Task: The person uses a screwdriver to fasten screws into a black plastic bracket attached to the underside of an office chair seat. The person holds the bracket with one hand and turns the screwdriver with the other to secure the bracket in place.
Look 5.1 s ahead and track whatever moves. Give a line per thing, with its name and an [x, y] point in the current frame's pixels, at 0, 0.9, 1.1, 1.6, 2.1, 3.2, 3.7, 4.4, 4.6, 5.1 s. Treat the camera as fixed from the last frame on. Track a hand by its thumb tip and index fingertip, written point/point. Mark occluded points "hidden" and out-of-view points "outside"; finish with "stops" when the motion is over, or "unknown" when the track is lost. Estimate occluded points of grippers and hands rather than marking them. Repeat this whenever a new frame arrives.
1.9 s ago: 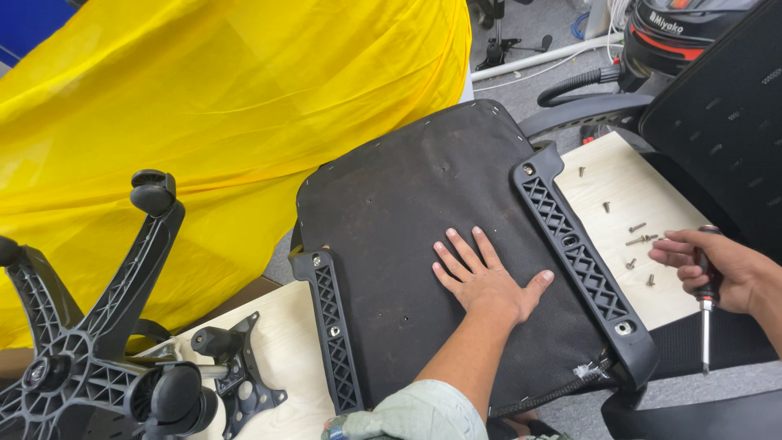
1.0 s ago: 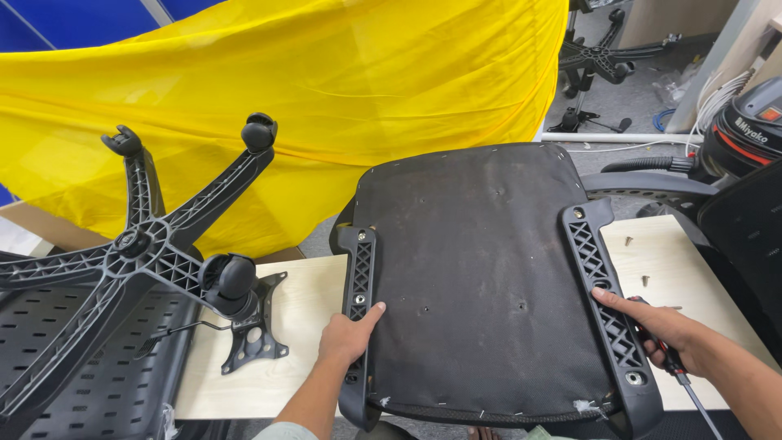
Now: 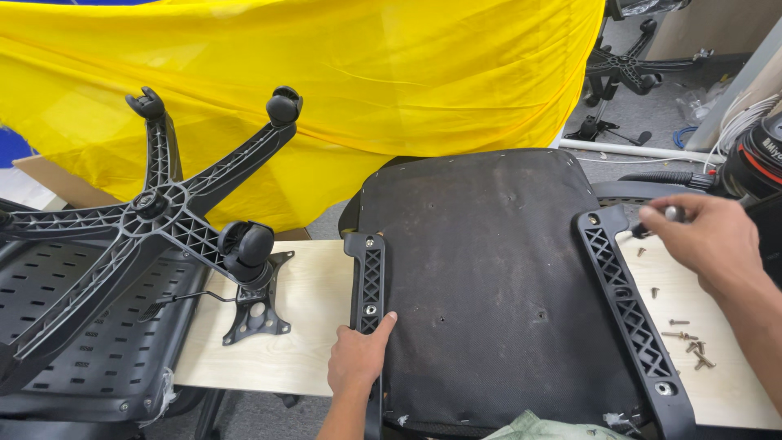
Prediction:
screwdriver with black and red handle: [651, 224] [636, 272] [632, 283] [511, 230] [439, 235] [383, 209] [379, 207] [377, 212] [369, 212] [361, 215]
left hand: [394, 317]/[353, 340] [385, 321]/[338, 344] [385, 322]/[341, 346] [391, 321]/[351, 341] [392, 321]/[351, 343] [392, 324]/[355, 341] stops
right hand: [650, 216]/[667, 214] [616, 251]/[635, 283] [610, 281]/[646, 289] [494, 249]/[498, 219] [445, 232]/[454, 211] [390, 207]/[381, 194] [381, 202]/[392, 198] [381, 206]/[388, 202] [375, 213]/[372, 202] [365, 215]/[366, 207]

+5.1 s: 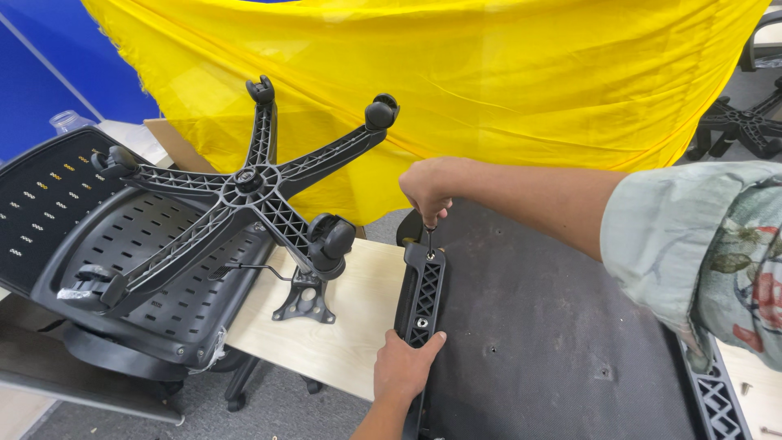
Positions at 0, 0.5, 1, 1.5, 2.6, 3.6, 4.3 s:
screwdriver with black and red handle: [431, 222] [427, 222] [431, 224] [428, 225] [428, 222] [419, 218] [406, 198]
left hand: [442, 338]/[401, 345] [441, 337]/[400, 346] [422, 320]/[406, 350] [453, 306]/[397, 293] [454, 306]/[394, 289] stops
right hand: [436, 223]/[438, 216] [434, 226]/[427, 220] [435, 225]/[446, 213] [434, 228]/[436, 218] [430, 221]/[442, 214] [433, 218]/[428, 217] [378, 184]/[399, 194]

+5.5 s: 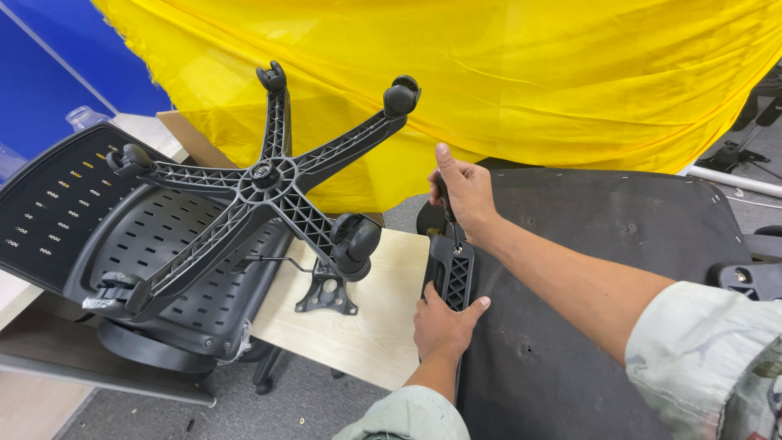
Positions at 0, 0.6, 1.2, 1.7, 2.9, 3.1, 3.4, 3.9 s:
screwdriver with black and red handle: [448, 210] [460, 210] [459, 199] [455, 197] [446, 199] [447, 203] [454, 209] [461, 196]
left hand: [490, 303]/[428, 288] [490, 302]/[428, 289] [459, 267]/[440, 308] [459, 270]/[445, 312] [460, 268]/[446, 313] [462, 266]/[445, 312] [461, 268]/[448, 315] [462, 266]/[445, 310]
right hand: [444, 150]/[437, 186] [452, 163]/[456, 188] [442, 181]/[451, 171] [441, 189]/[442, 177] [449, 201]/[436, 204] [454, 203]/[440, 210] [468, 201]/[448, 222] [464, 198]/[450, 206]

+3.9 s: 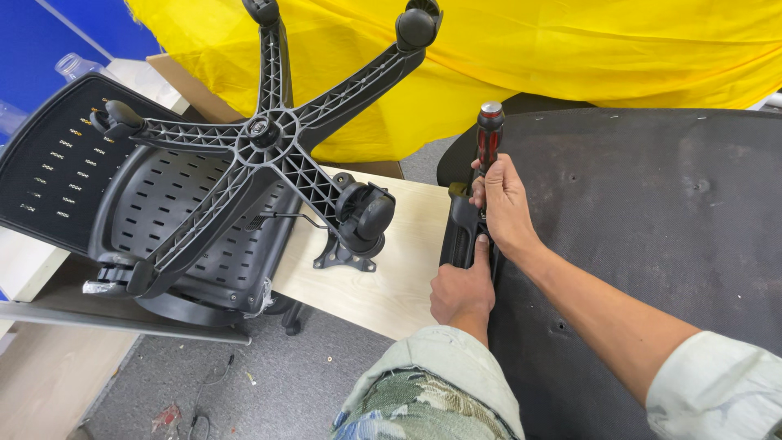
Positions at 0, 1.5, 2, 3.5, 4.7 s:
screwdriver with black and red handle: [486, 158] [486, 160] [490, 165] [486, 182] [496, 186]
right hand: [491, 161]/[473, 169] [473, 177]/[479, 171] [482, 161]/[495, 127] [503, 181]/[484, 181] [515, 189]/[523, 184]

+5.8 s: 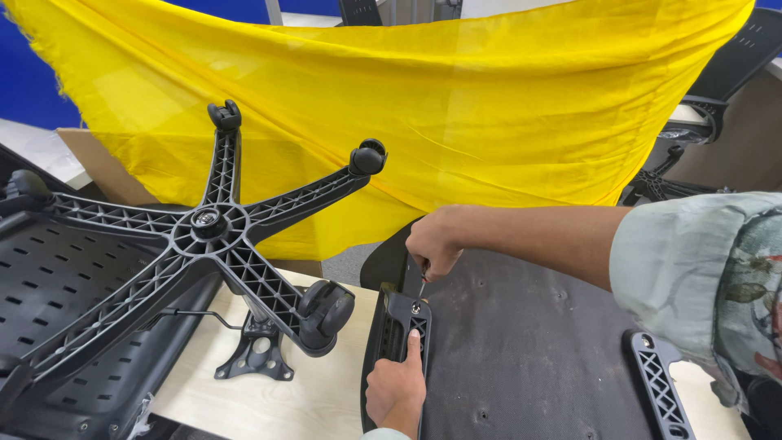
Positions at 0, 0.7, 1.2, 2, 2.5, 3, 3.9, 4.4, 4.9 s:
screwdriver with black and red handle: [426, 269] [427, 271] [421, 266] [433, 272] [410, 271] [428, 269] [427, 276] [429, 271] [421, 275]
right hand: [434, 275]/[445, 270] [430, 277]/[445, 268] [429, 273]/[432, 261] [440, 271]/[443, 268] [421, 275]/[408, 273] [425, 269]/[431, 273] [435, 272]/[439, 259] [421, 255]/[430, 251] [423, 272]/[429, 268]

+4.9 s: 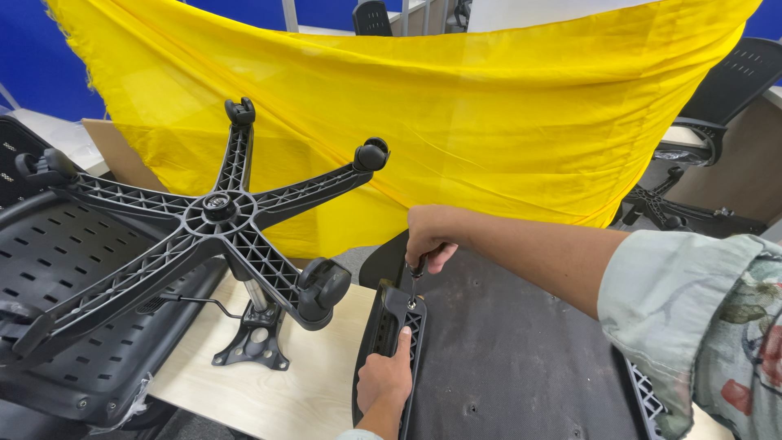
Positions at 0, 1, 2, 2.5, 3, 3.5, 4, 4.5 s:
right hand: [418, 267]/[425, 264] [420, 268]/[418, 269] [437, 277]/[434, 273] [425, 275]/[435, 271] [438, 269]/[424, 271] [424, 271]/[428, 269] [426, 274]/[415, 271] [415, 274]/[413, 268]

